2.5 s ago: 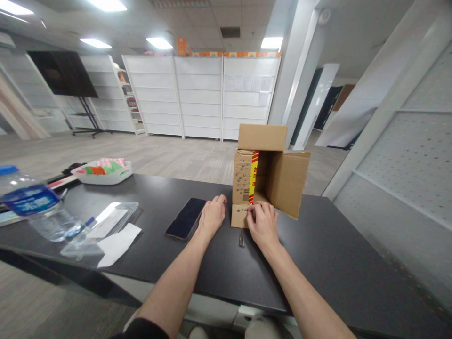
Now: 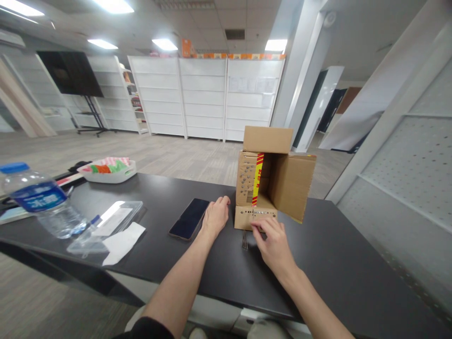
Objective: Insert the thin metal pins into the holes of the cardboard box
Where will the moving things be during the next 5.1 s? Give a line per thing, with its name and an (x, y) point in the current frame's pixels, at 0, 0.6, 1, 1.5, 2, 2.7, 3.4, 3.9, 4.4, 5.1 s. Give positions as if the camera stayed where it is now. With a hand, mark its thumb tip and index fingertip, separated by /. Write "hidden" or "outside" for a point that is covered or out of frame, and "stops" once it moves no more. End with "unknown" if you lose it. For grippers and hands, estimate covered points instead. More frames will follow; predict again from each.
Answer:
thin metal pin: (253, 217) (248, 241) stops
right hand: (256, 226)/(251, 227) (252, 251)/(247, 254) (251, 251)/(246, 255) (252, 251)/(245, 253) (251, 249)/(245, 252) (253, 241)/(250, 244) (257, 215)/(253, 213) stops

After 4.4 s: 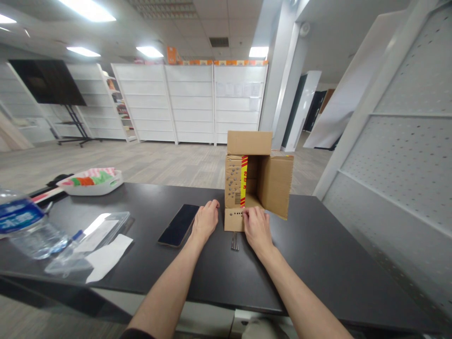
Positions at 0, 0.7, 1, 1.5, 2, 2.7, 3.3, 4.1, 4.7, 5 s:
thin metal pin: hidden hidden hidden hidden (243, 213) (244, 212) (244, 211) (246, 213) (241, 238) (238, 243)
right hand: (246, 213)/(244, 215) (245, 213)/(244, 215) (245, 213)/(244, 215) (245, 213)/(244, 215) (245, 216)/(244, 216) (246, 214)/(244, 213) (245, 214)/(241, 210) (248, 220)/(243, 221) (246, 249)/(239, 251) (244, 253)/(237, 256)

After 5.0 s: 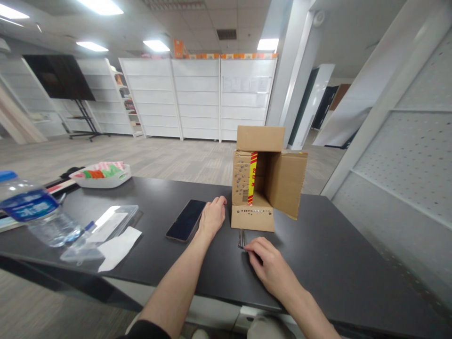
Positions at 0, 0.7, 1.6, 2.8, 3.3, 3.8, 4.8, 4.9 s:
right hand: (251, 251)/(244, 253) (251, 251)/(244, 254) (250, 250)/(245, 253) (255, 228)/(253, 231) (256, 212)/(253, 211) (255, 211)/(253, 212) (255, 210)/(251, 209) (255, 210)/(251, 209)

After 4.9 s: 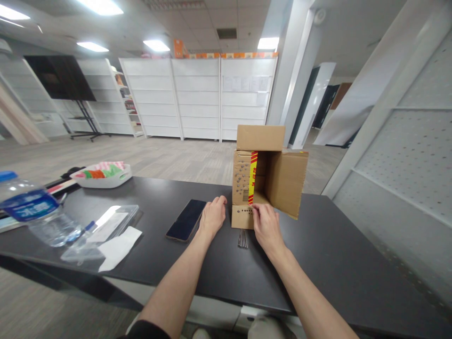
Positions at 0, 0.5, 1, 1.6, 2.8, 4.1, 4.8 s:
thin metal pin: (254, 207) (254, 207) (252, 216) (248, 239) stops
right hand: (255, 209)/(251, 208) (254, 209)/(251, 210) (257, 225)/(252, 225) (252, 249)/(248, 253) (253, 253)/(248, 256) (251, 248)/(248, 253) (251, 248)/(248, 253)

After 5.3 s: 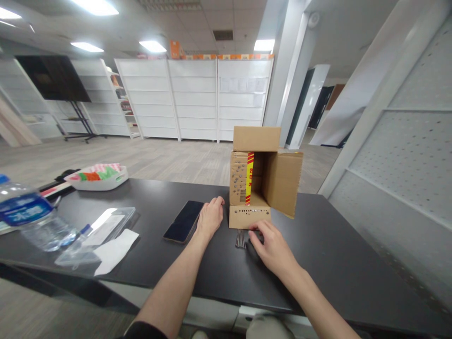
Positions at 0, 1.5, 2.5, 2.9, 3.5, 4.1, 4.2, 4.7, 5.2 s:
thin metal pin: hidden hidden hidden hidden (251, 209) (253, 208) (253, 207) (254, 207) (262, 202)
right hand: (252, 232)/(250, 233) (254, 211)/(252, 212) (254, 210)/(252, 210) (254, 210)/(253, 210) (254, 211)/(253, 210) (255, 210)/(251, 210) (254, 210)/(251, 209) (254, 210)/(251, 208) (259, 214)/(254, 214)

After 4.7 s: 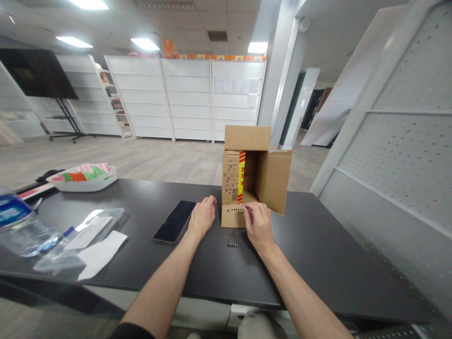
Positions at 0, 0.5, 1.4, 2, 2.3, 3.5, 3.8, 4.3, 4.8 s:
thin metal pin: (246, 206) (253, 201) (242, 235) (238, 239) stops
right hand: (246, 209)/(243, 207) (250, 212)/(246, 213) (248, 244)/(241, 246) (245, 250)/(239, 254) (245, 250)/(240, 254) (244, 247)/(239, 247) (244, 247)/(239, 246) (244, 247)/(239, 247) (248, 230)/(245, 228)

